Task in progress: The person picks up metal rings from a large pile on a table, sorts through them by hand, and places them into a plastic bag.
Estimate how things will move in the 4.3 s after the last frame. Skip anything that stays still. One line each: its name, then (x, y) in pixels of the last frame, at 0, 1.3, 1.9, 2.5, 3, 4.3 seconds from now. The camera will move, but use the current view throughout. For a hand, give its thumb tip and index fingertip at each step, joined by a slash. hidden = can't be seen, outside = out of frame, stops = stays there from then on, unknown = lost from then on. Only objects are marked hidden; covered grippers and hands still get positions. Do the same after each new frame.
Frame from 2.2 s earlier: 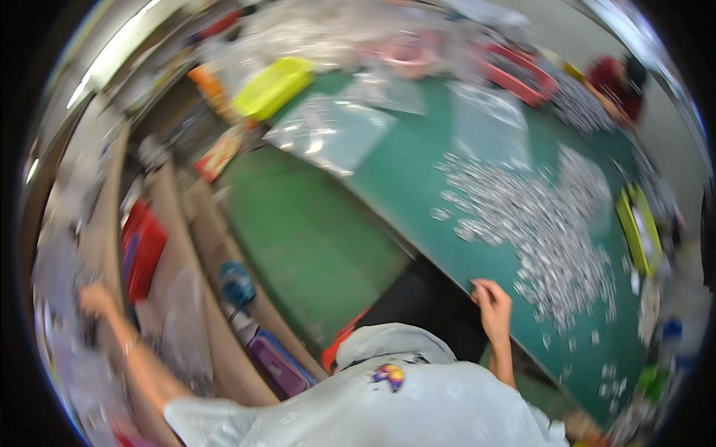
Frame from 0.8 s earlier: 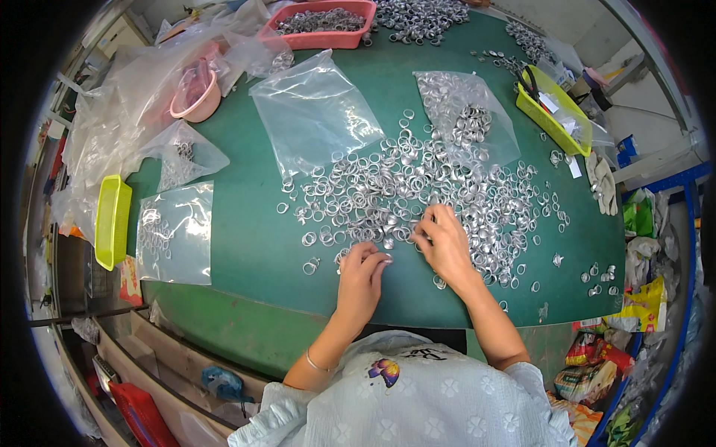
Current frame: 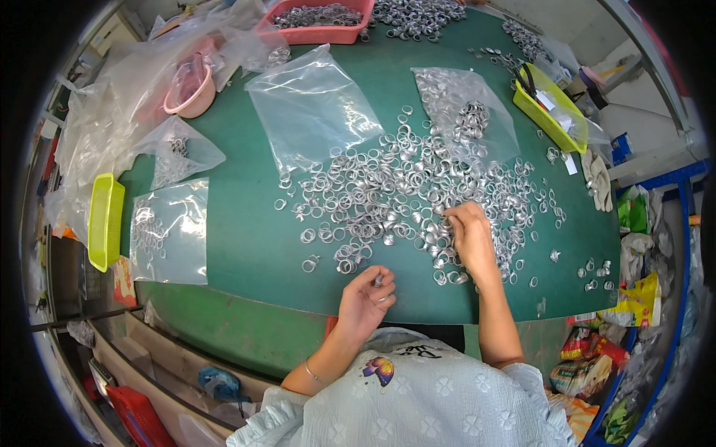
handful of silver metal rings: (378, 284) (388, 289) (388, 285) (388, 281) (395, 298) (372, 305)
left hand: (373, 274)/(383, 273) (393, 273)/(404, 269) (404, 246)/(396, 239) (391, 255)/(389, 277) (402, 274)/(413, 273) (360, 275)/(384, 276)
right hand: (452, 221)/(448, 213) (440, 234)/(450, 245) (473, 220)/(464, 218) (424, 223)/(420, 217) (397, 217)/(397, 210) (384, 295)/(378, 286)

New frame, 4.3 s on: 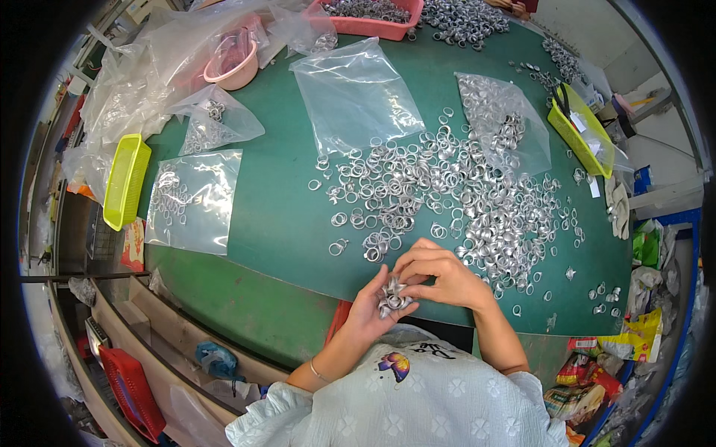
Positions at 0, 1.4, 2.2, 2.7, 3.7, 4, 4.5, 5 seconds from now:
handful of silver metal rings: (393, 297) (411, 316) (422, 320) stops
left hand: (384, 266)/(408, 269) (396, 278)/(416, 302) (416, 295)/(434, 302) (427, 301)/(439, 305) stops
right hand: (408, 287)/(405, 277) (395, 256)/(402, 228) (503, 241)/(511, 228) (516, 249)/(513, 239) (498, 285)/(503, 281) (504, 276)/(501, 280) (503, 256)/(507, 262) (486, 240)/(492, 240)

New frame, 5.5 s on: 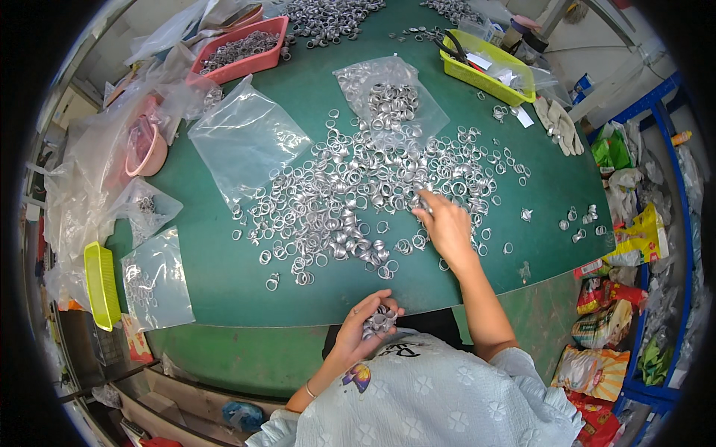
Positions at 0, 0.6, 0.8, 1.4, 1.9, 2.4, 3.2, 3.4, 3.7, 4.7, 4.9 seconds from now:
handful of silver metal rings: (379, 322) (382, 318) (381, 309) (387, 279) (391, 107) hidden hidden hidden hidden hidden hidden
left hand: (373, 300)/(387, 292) (373, 297)/(390, 288) (359, 279)/(392, 276) (371, 258)/(384, 252) (383, 91)/(375, 86) (417, 192)/(419, 169) (370, 270)/(391, 248) (368, 277)/(387, 255) (377, 271)/(386, 256) (425, 266)/(447, 268) (425, 278)/(439, 278)
right hand: (418, 209)/(425, 194) (429, 216)/(415, 223) (396, 268)/(387, 270) (418, 269)/(408, 259) (448, 242)/(444, 233) (424, 192)/(431, 170) (456, 193)/(463, 184) (459, 204)/(467, 196) (474, 210)/(477, 207) (446, 276)/(439, 275) (481, 234)/(478, 229)

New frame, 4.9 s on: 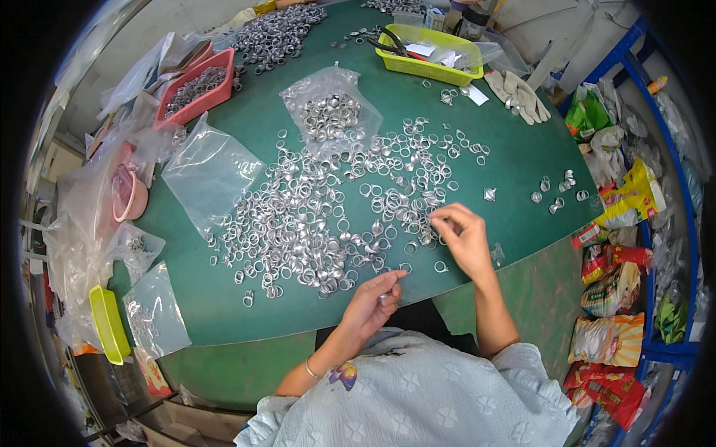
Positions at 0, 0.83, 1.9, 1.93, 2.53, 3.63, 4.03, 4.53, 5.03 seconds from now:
handful of silver metal rings: (385, 296) (365, 230) (383, 256) (385, 257) (391, 270) (394, 258) (397, 253) (398, 231) (397, 230)
left hand: (387, 276)/(403, 274) (374, 225)/(370, 222) (382, 255)/(390, 240) (382, 254)/(392, 243) (387, 248)/(408, 240) (391, 232)/(400, 226) (395, 227)/(407, 223) (395, 209)/(403, 204) (398, 215)/(403, 204)
right hand: (436, 224)/(433, 219) (403, 250)/(402, 231) (413, 217)/(417, 208) (413, 217)/(417, 207) (411, 214)/(411, 205) (404, 226)/(403, 217) (411, 203)/(412, 195) (401, 199)/(402, 188) (418, 169)/(419, 164)

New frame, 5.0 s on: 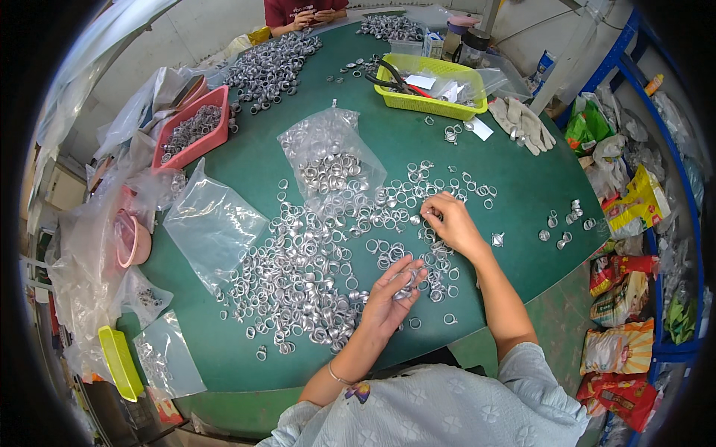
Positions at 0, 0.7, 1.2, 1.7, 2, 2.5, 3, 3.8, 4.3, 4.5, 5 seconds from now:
handful of silver metal rings: (404, 285) (401, 278) (403, 284) (407, 293) (411, 300) (421, 314) (403, 331) (388, 357) (381, 347) (367, 341) (337, 221)
left hand: (404, 271)/(409, 257) (396, 265)/(403, 253) (395, 267)/(403, 258) (410, 276)/(415, 273) (408, 276)/(421, 284) (429, 300)/(437, 295) (394, 313)/(409, 305) (384, 347)/(390, 328) (368, 336)/(380, 327) (353, 329)/(362, 319) (323, 210)/(332, 201)
right hand: (423, 219)/(423, 213) (411, 256)/(415, 248) (435, 241)/(431, 235) (448, 247)/(446, 241) (466, 235)/(466, 229) (444, 263)/(450, 253) (423, 301)/(419, 293) (393, 295)/(393, 289) (381, 301)/(384, 296) (381, 334)/(375, 325) (409, 295)/(405, 280)

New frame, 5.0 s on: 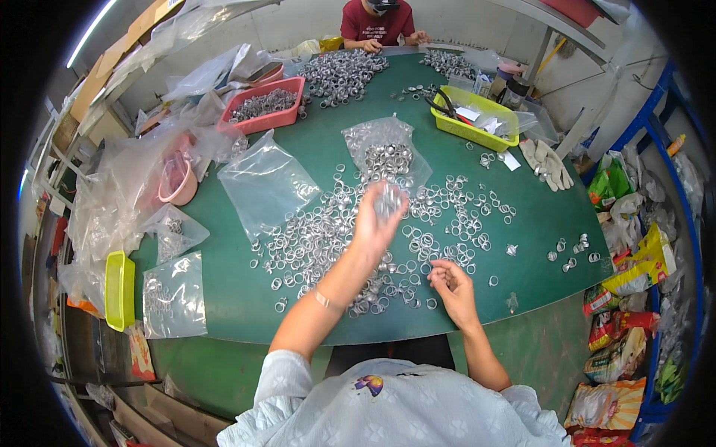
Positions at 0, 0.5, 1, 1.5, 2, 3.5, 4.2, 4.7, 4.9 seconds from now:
handful of silver metal rings: hidden hidden (374, 317) (377, 317) (375, 329) (377, 325) (383, 333) stops
left hand: (379, 189)/(386, 186) (377, 275)/(383, 264) (367, 303)/(381, 301) (367, 305)/(381, 299) (374, 307)/(386, 301) (374, 310)/(388, 304) (375, 314)/(391, 310) (377, 319)/(389, 318) (376, 314)/(391, 308)
right hand: (433, 278)/(432, 264) (419, 279)/(416, 267) (392, 291)/(389, 282) (388, 283)/(391, 278) (383, 302)/(384, 294) (387, 300)/(383, 293) (386, 285)/(391, 280) (379, 293)/(380, 286) (383, 298)/(384, 292)

